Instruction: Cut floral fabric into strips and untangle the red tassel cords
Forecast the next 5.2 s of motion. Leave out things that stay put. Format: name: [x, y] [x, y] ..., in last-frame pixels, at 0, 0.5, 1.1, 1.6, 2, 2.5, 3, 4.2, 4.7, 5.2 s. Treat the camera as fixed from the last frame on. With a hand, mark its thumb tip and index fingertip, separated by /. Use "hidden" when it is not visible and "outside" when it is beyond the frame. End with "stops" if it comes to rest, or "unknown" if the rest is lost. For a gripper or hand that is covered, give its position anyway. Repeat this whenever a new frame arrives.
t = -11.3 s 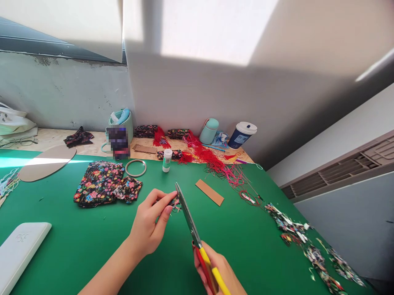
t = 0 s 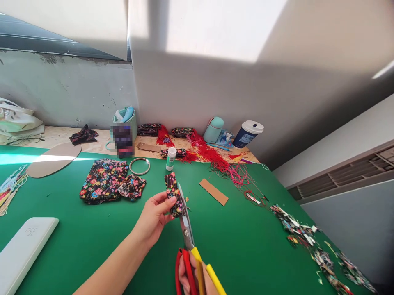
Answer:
scissors with red and yellow handles: hidden hidden [211, 229] [212, 215] [213, 218] stops
cardboard strip covered with floral fabric: [174, 195] [178, 200] [171, 195] [170, 195] [174, 198] [180, 198] [184, 196] stops
left hand: [179, 198]/[176, 194] [184, 202]/[182, 198] [165, 188]/[180, 186] [173, 198]/[181, 192] [174, 198]/[178, 200] [181, 195]/[183, 201] [182, 197]/[177, 199] [175, 199]/[179, 199] stops

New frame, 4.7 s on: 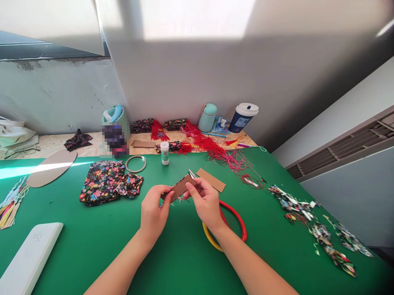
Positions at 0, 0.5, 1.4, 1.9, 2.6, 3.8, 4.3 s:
left hand: [170, 193]/[173, 192] [167, 192]/[171, 194] [167, 191]/[171, 191] [165, 190]/[170, 191] [165, 193]/[170, 191] [160, 191]/[161, 189] [158, 190]/[162, 189]
right hand: [187, 183]/[186, 185] [188, 183]/[187, 185] [186, 185]/[186, 187] [186, 186]/[186, 188] [188, 184]/[188, 185] [184, 196]/[181, 196] [182, 198]/[178, 198]

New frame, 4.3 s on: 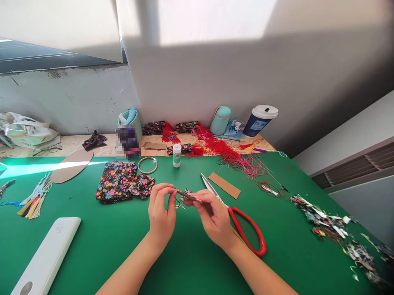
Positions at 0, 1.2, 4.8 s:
cardboard strip covered with floral fabric: [190, 197] [181, 186] [175, 185]
left hand: [172, 192]/[176, 192] [176, 193]/[184, 187] [179, 192]/[182, 182]
right hand: [196, 202]/[193, 202] [214, 209]/[217, 198] unknown

